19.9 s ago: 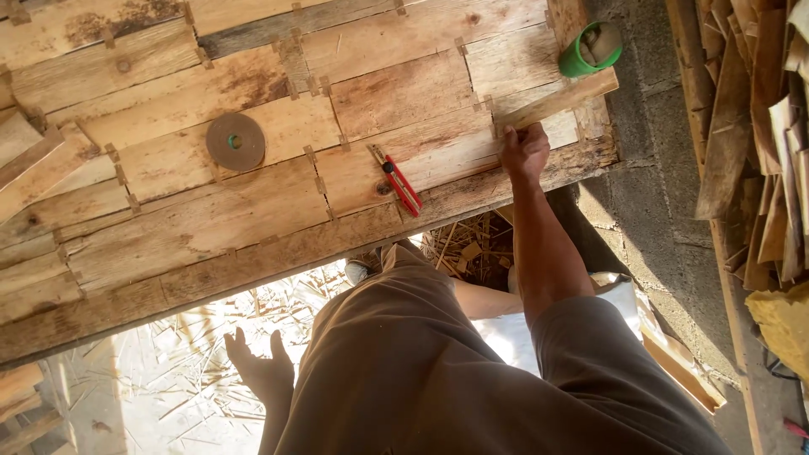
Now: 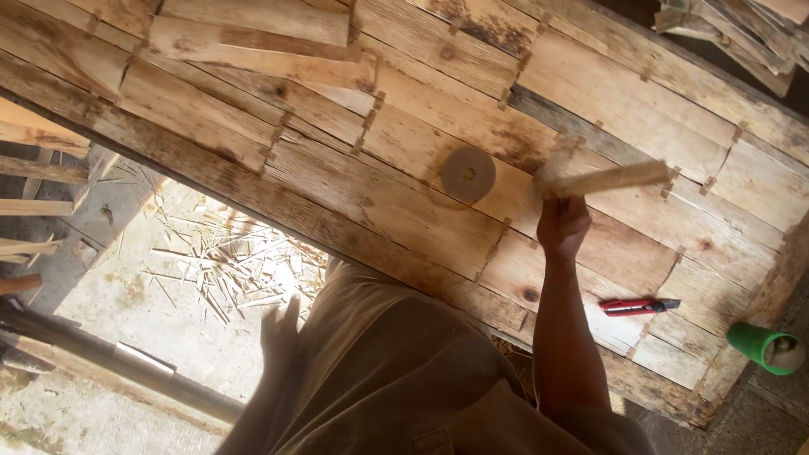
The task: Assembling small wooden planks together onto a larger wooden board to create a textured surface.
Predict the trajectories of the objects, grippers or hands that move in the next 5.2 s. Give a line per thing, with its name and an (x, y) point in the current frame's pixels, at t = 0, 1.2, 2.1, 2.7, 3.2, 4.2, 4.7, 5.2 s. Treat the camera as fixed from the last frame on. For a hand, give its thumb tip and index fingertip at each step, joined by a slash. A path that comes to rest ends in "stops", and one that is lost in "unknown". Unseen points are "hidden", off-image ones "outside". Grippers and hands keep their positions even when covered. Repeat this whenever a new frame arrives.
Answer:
narrow wooden stick tool: (604, 179) (467, 239) (452, 221) (448, 215) (437, 202) (440, 216) (445, 222) (447, 220)
bunch of thin wooden veneer strips: (263, 44) (272, 59) (266, 34) (269, 22) outside hidden hidden hidden
left hand: (301, 285)/(293, 299) (304, 90)/(309, 48) (289, 50)/(297, 34) (289, 35)/(292, 20) outside unknown
right hand: (549, 191)/(555, 194) (425, 246)/(434, 245) (411, 229)/(421, 227) (408, 224)/(416, 221) (400, 215)/(409, 214) (402, 223)/(409, 224) stops

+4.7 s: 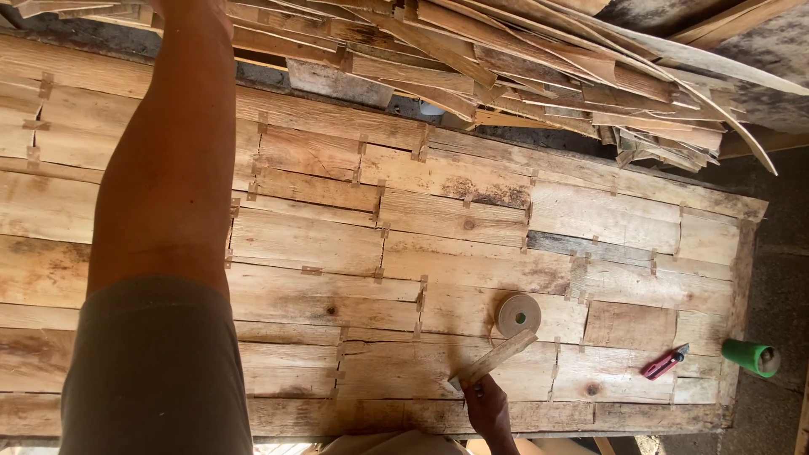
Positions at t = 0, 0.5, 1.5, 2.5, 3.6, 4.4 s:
narrow wooden stick tool: (497, 358) (499, 356) (508, 315) (513, 163) (513, 167) (443, 242)
right hand: (464, 380)/(466, 377) (467, 378)/(469, 374) (476, 337)/(480, 335) (470, 180)/(474, 180) (469, 184)/(468, 187) (440, 254)/(450, 235)

